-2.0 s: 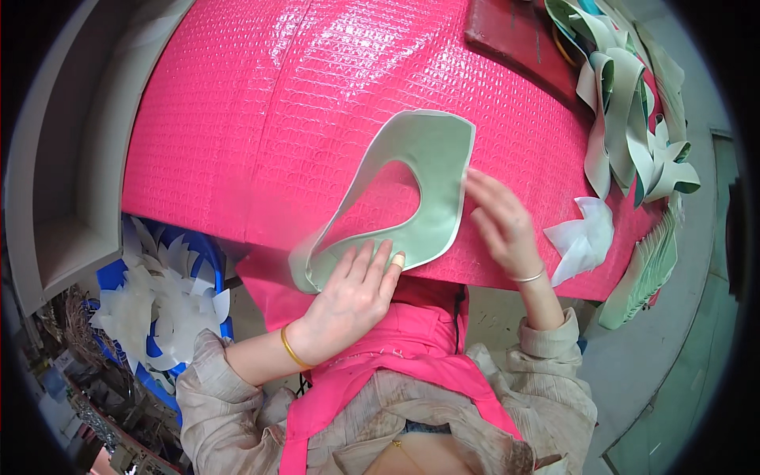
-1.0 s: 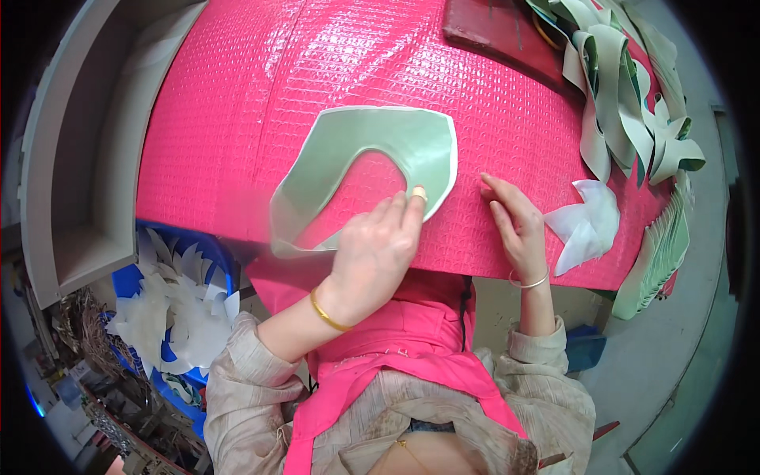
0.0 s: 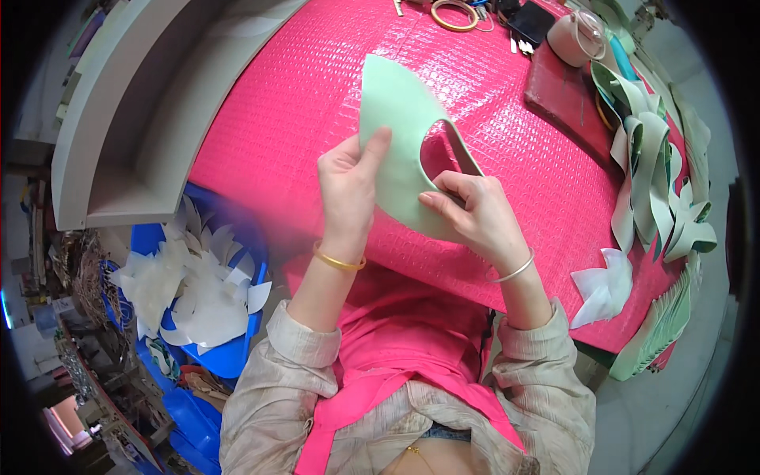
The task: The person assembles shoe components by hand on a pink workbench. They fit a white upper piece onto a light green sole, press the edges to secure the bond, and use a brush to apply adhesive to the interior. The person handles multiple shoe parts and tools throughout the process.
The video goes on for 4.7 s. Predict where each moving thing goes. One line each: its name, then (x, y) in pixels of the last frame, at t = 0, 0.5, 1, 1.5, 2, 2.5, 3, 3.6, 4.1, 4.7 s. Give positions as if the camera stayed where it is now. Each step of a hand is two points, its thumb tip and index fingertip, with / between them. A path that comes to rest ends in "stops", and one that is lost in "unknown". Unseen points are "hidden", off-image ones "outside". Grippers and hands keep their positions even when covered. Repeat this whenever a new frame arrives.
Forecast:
light green shoe upper: (404, 148) (400, 150) (401, 136) (422, 162) (495, 185) (500, 191) (515, 137) (451, 167) (516, 123) (481, 210)
left hand: (382, 127)/(397, 129) (380, 120)/(395, 129) (380, 113)/(395, 121) (418, 111)/(423, 124) (439, 171)/(432, 174) (472, 240)/(466, 237) (449, 305)/(451, 264) (453, 189)/(456, 178) (467, 217)/(482, 190) (412, 262)/(430, 249)
right hand: (425, 199)/(437, 195) (406, 207)/(420, 200) (397, 158)/(412, 185) (426, 292)/(435, 281) (525, 173)/(505, 166) (518, 146)/(508, 157) (552, 120)/(530, 119) (459, 235)/(468, 213) (504, 247)/(505, 222) (468, 284)/(463, 256)

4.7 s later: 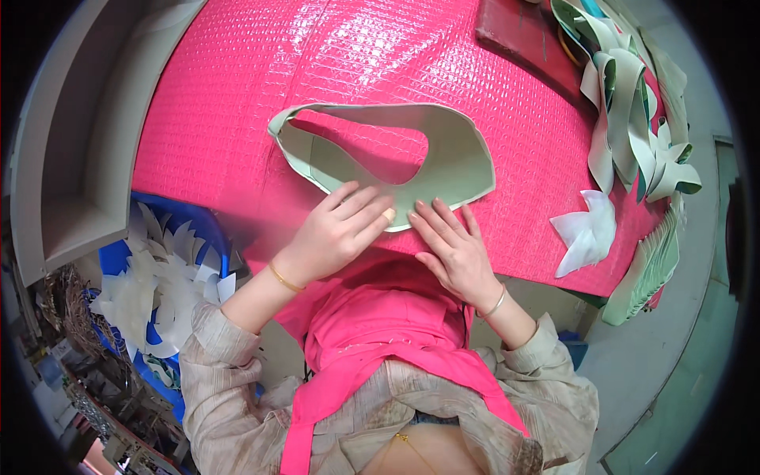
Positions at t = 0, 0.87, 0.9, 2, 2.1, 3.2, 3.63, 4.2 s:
light green shoe upper: (437, 160) (429, 126) (431, 126) (435, 182) (438, 182) (427, 212) (425, 206) (420, 212)
left hand: (369, 230)/(385, 212) (350, 79)/(341, 65) (351, 81)/(339, 71) (360, 245)/(380, 228) (361, 243)/(379, 228) (397, 271)/(410, 250) (389, 270)/(403, 255) (384, 274)/(404, 261)
right hand: (436, 243)/(425, 213) (451, 156)/(444, 115) (437, 153)/(430, 109) (479, 211)/(469, 184) (475, 219)/(463, 189) (471, 253)/(463, 245) (461, 229)/(452, 206) (454, 230)/(444, 222)

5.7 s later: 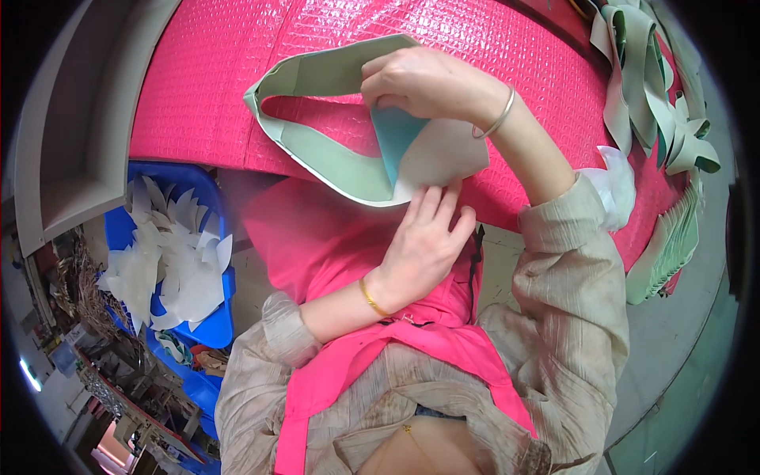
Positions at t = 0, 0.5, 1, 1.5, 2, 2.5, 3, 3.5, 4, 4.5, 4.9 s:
light green shoe upper: (398, 142) (406, 123) (402, 117) (389, 86) (366, 53) stops
white glue pot: hidden hidden hidden hidden (582, 269) (558, 243) (543, 238) (578, 344) (631, 110) (563, 98) (577, 73)
white conical cap: hidden hidden hidden hidden hidden (535, 234) (519, 237) (537, 368) (626, 185) (550, 165) (567, 151)
left hand: (452, 230)/(465, 208) (411, 108)/(393, 60) (395, 100)/(377, 111) (421, 89)/(436, 35) (555, 264)/(574, 267) (550, 246)/(564, 227) (538, 244)/(548, 227) (598, 271)/(627, 283) (609, 121)/(577, 56) (550, 115)/(587, 58) (574, 73)/(590, 31)
right hand: (385, 102)/(375, 99) (477, 139)/(473, 117) (456, 145)/(462, 110) (548, 295)/(550, 286) (535, 293)/(534, 284) (541, 231)/(535, 239) (522, 237)/(520, 236) (525, 376)/(534, 371) (685, 249)/(689, 227) (564, 189)/(584, 148) (578, 177)/(597, 151)

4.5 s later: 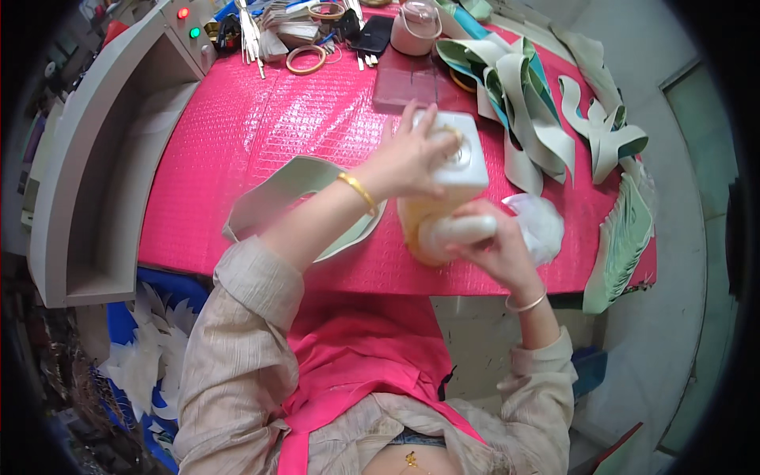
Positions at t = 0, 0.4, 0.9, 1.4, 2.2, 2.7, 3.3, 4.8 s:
light green shoe upper: (303, 188) (303, 188) (303, 188) (312, 193) (332, 211) (325, 214) stops
white glue pot: (442, 178) (454, 151) stops
white conical cap: (457, 233) (471, 215) (602, 232) (435, 74) stops
yellow glue brush: hidden hidden (467, 228) (467, 228) (458, 227) (372, 239) (394, 215) (378, 186)
left hand: (438, 196)/(456, 135) (455, 151)/(458, 109) (437, 132)/(428, 88) (367, 208)/(353, 197) (323, 229)/(330, 218) (324, 225)/(332, 215) (324, 222)/(330, 219) (321, 219)/(331, 216)
right hand: (455, 247)/(461, 210) (473, 233)/(478, 206) (615, 245)/(616, 216) (480, 170)/(498, 168) (484, 266)/(480, 247) (397, 258)/(385, 239) (414, 244)/(402, 225) (392, 207)/(384, 194)

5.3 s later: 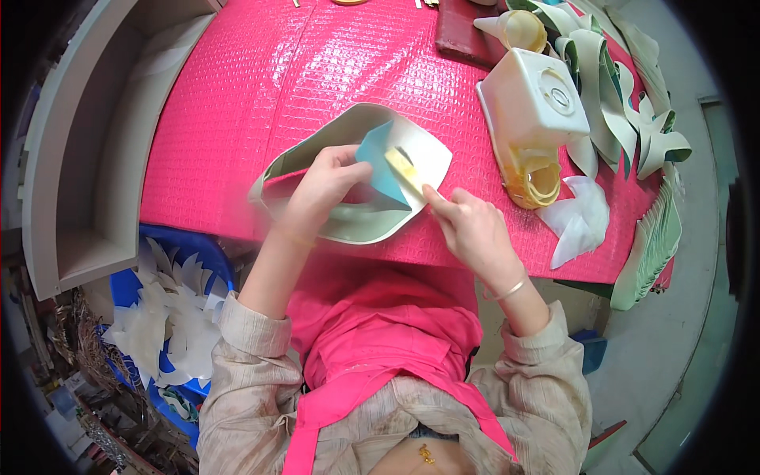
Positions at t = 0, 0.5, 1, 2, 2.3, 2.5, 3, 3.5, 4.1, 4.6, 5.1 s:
light green shoe upper: (378, 166) (377, 169) (384, 162) (404, 182) (385, 189) (388, 188) (384, 189) (388, 198) (391, 207) (391, 197) (377, 196)
yellow glue brush: (413, 178) (430, 211) (459, 184) (556, 207) stops
left hand: (371, 170)/(383, 172) (371, 166)/(384, 167) (378, 164)/(389, 165) (421, 291)/(411, 272) (384, 241)/(396, 210) (381, 249)/(395, 211) (382, 237)/(395, 209) (377, 245)/(393, 219) (368, 245)/(382, 216) (364, 233)/(372, 195) (367, 175)/(373, 139)
right hand: (442, 209)/(428, 187) (465, 239)/(450, 224) (481, 214)/(474, 196) (539, 224)/(539, 194) (422, 237)/(411, 207) (420, 245)/(409, 209) (418, 197)/(417, 176) (425, 203)/(421, 175) (431, 198)/(432, 163) (411, 240)/(404, 199) (388, 188)/(390, 144)

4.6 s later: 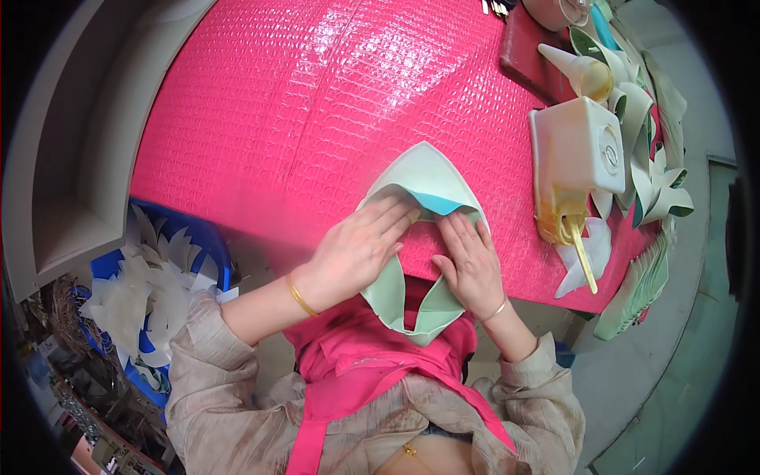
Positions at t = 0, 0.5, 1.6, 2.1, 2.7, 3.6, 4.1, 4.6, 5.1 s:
light green shoe upper: (424, 208) (412, 205) (419, 203) (434, 174) (469, 193) stops
white glue pot: (575, 160) (575, 160) (575, 160) (575, 160) (575, 160) (579, 176) (578, 158) (672, 347) (622, 370)
white conical cap: (581, 72) (581, 72) (581, 72) (681, 183) (604, 241) (586, 228) (611, 223) (656, 381) (612, 401)
left hand: (398, 246)/(414, 208) (408, 183)/(421, 146) (369, 207)/(360, 160) (377, 150)/(395, 111) (569, 148)/(564, 113) (588, 181)/(602, 131) (578, 161)/(613, 101) unknown
right hand: (439, 256)/(441, 215) (425, 200)/(438, 155) (572, 13)/outside (702, 176)/(691, 149) (598, 238)/(610, 231) (569, 238)/(591, 220) (571, 226)/(596, 192) (642, 380)/(660, 356) (615, 394)/(616, 390)

